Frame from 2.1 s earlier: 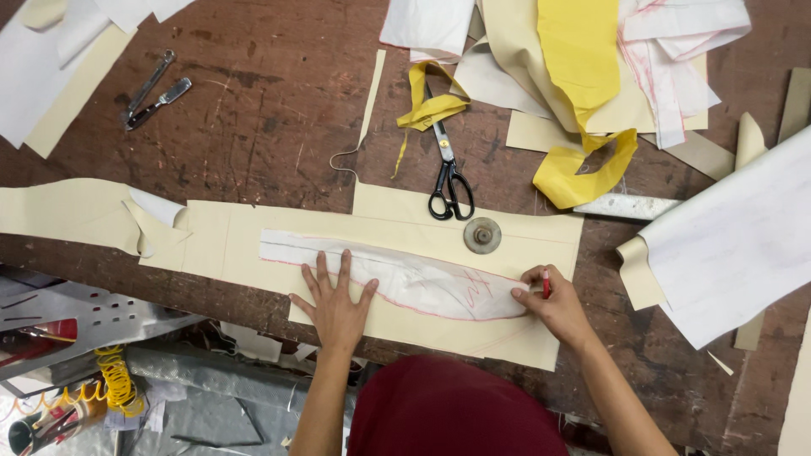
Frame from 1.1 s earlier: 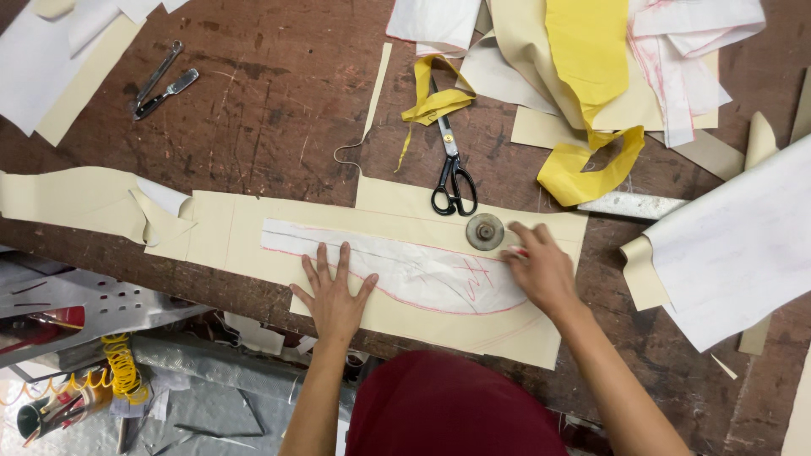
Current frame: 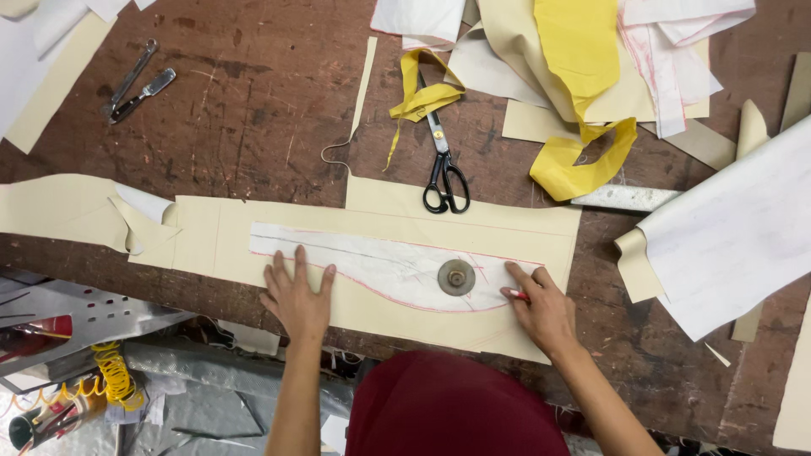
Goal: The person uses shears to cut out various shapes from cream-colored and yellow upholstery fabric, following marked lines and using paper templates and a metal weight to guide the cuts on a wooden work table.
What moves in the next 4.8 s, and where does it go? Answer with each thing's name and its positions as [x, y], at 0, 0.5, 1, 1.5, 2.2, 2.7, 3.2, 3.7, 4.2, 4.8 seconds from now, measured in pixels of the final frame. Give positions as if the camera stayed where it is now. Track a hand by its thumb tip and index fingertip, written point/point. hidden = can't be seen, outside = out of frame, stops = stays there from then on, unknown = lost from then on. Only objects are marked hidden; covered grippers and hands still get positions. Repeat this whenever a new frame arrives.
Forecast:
red marking pencil: [517, 294] [526, 294] [525, 296] [524, 293] [525, 296] [525, 294] [525, 291] [524, 294] [578, 295] [531, 312]
left hand: [335, 267]/[301, 247] [330, 268]/[291, 246] [329, 267]/[290, 246] [293, 237]/[272, 210] [292, 231]/[272, 203] [276, 285]/[256, 258] [283, 283]/[265, 254] [308, 268]/[277, 242] [328, 269]/[292, 243] [321, 266]/[292, 244]
right hand: [506, 293]/[505, 263] [510, 293]/[520, 262] [509, 293]/[519, 262] [507, 291]/[517, 259] [506, 292]/[517, 260] [504, 292]/[517, 261] [505, 291]/[518, 259] [505, 290]/[516, 258] [556, 287]/[572, 263] [516, 305]/[525, 274]

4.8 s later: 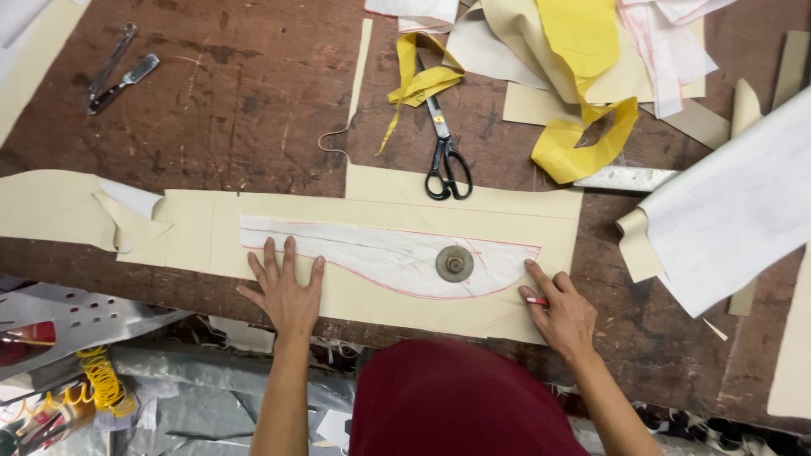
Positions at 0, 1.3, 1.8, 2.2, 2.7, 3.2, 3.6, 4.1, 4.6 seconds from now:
red marking pencil: [537, 300] [541, 299] [552, 303] [564, 306] [588, 246] [606, 265] [621, 233] hidden hidden
left hand: [322, 262]/[289, 240] [311, 289]/[286, 258] [317, 291]/[291, 259] [435, 325]/[423, 289] [423, 321]/[407, 292] [451, 309]/[447, 286] [446, 303]/[446, 282] [426, 282]/[400, 257] [340, 261]/[304, 243]
right hand: [523, 294]/[530, 263] [525, 289]/[537, 260] [536, 292]/[549, 264] [549, 293]/[562, 268] [584, 253]/[590, 246] [595, 266]/[602, 251] [627, 242]/[630, 236] [565, 265]/[558, 249] [539, 266]/[536, 237]

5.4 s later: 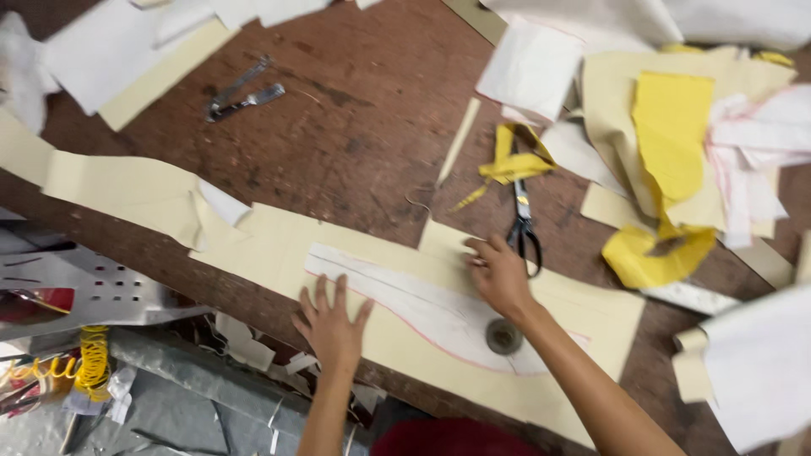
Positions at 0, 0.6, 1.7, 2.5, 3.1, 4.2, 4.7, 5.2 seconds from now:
silver wrench: [241, 84] [248, 93] [338, 257] [380, 277] stops
black-handled shears: [523, 215] [523, 215] [523, 215] [523, 215] [545, 227] outside outside outside
left hand: [373, 304]/[342, 278] [381, 296]/[361, 279] [368, 295]/[342, 269] [364, 297]/[340, 275] [370, 407]/[370, 386] outside [575, 394]/[608, 397] [523, 394]/[558, 384]
right hand: [467, 261]/[463, 245] [284, 89]/[270, 71] [379, 273]/[370, 262] [588, 267]/[587, 251] [532, 262]/[552, 251] outside outside outside

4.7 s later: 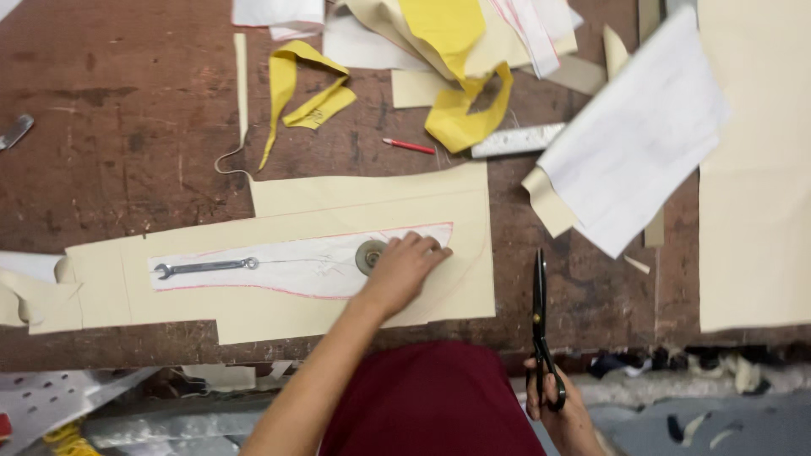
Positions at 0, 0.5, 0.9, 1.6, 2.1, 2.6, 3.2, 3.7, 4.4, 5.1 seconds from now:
black-handled shears: [539, 329] [423, 382] [363, 394] [357, 398] [352, 387] [358, 375] [372, 356] [392, 345] [420, 331] [454, 307]
left hand: [420, 270]/[447, 254] [383, 298]/[408, 270] [377, 310]/[403, 280] [379, 291]/[398, 272] [377, 299]/[401, 271] [369, 308]/[405, 271] [364, 304]/[412, 269] [370, 302]/[417, 267] [375, 302]/[423, 268] [392, 284]/[429, 264]
right hand: [550, 370]/[525, 365] [412, 422]/[398, 410] [328, 433]/[326, 415] [327, 437]/[325, 419] [317, 416]/[316, 405] [322, 408]/[321, 394] [342, 385]/[340, 372] [367, 379]/[363, 368] [407, 364]/[398, 355] [446, 343]/[437, 335]

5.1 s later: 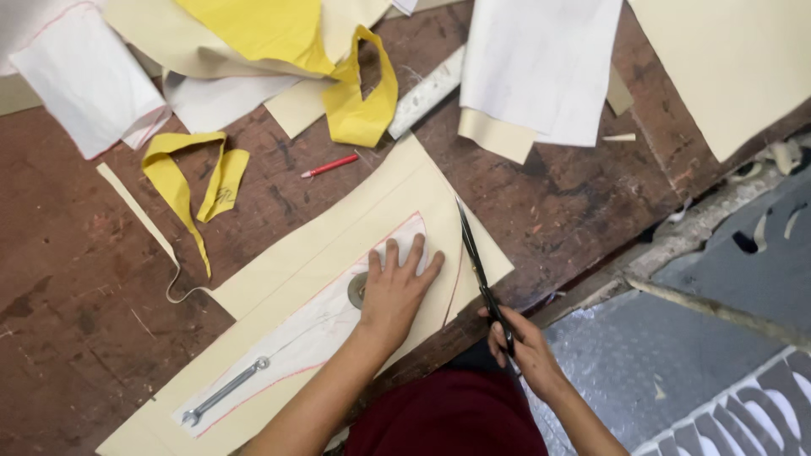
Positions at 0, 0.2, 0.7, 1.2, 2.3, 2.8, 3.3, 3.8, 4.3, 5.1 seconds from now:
black-handled shears: [483, 281] [484, 273] [491, 254] [492, 233] [565, 239] [537, 208] [537, 180] [547, 166] [533, 153] [515, 167]
left hand: [410, 293]/[437, 255] [409, 294]/[436, 254] [410, 291]/[438, 250] [416, 286]/[442, 246] [357, 336]/[351, 328] [452, 334]/[445, 330] [492, 277]/[455, 277] [494, 252]/[453, 254] [503, 273]/[492, 267] [489, 251]/[488, 242]
right hand: [492, 327]/[479, 319] [499, 317]/[486, 312] [510, 291]/[498, 288] [510, 267]/[497, 267] [616, 233]/[601, 232] [574, 179]/[565, 179] [572, 145]/[566, 151] [583, 131]/[573, 142] [571, 112]/[563, 118] [549, 128]/[537, 136]

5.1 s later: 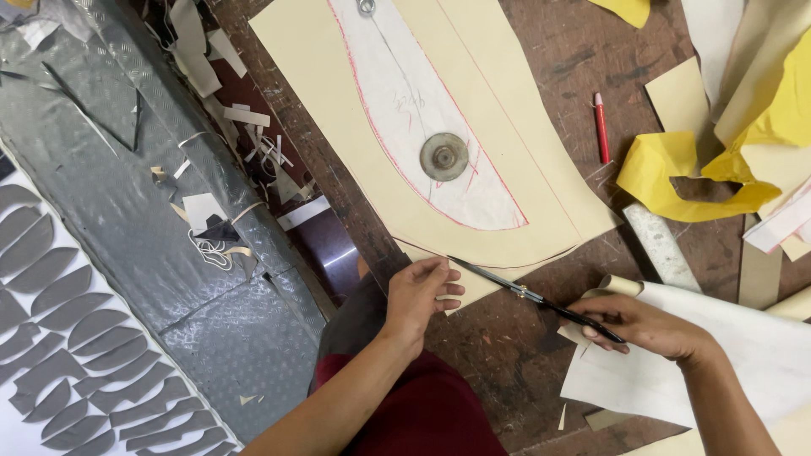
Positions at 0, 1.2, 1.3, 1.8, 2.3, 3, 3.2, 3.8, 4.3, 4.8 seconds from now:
black-handled shears: [530, 295] [517, 294] [513, 289] [503, 289] [488, 283] [465, 267] [461, 264] [440, 254] [419, 242] [407, 234]
left hand: [444, 264]/[449, 264] [443, 261]/[449, 263] [441, 260]/[448, 261] [434, 254]/[441, 257] [424, 248]/[430, 250] [410, 237]/[415, 240] [404, 228]/[409, 232] [386, 207]/[392, 209] [369, 196]/[371, 198] [362, 189]/[370, 194]
right hand: [579, 332]/[564, 319] [566, 331]/[552, 315] [560, 330]/[546, 311] [544, 330]/[530, 314] [522, 322]/[513, 318] [497, 310]/[489, 305] [492, 308]/[483, 305] [465, 296]/[458, 289] [440, 286]/[434, 278] [424, 274]/[417, 267]

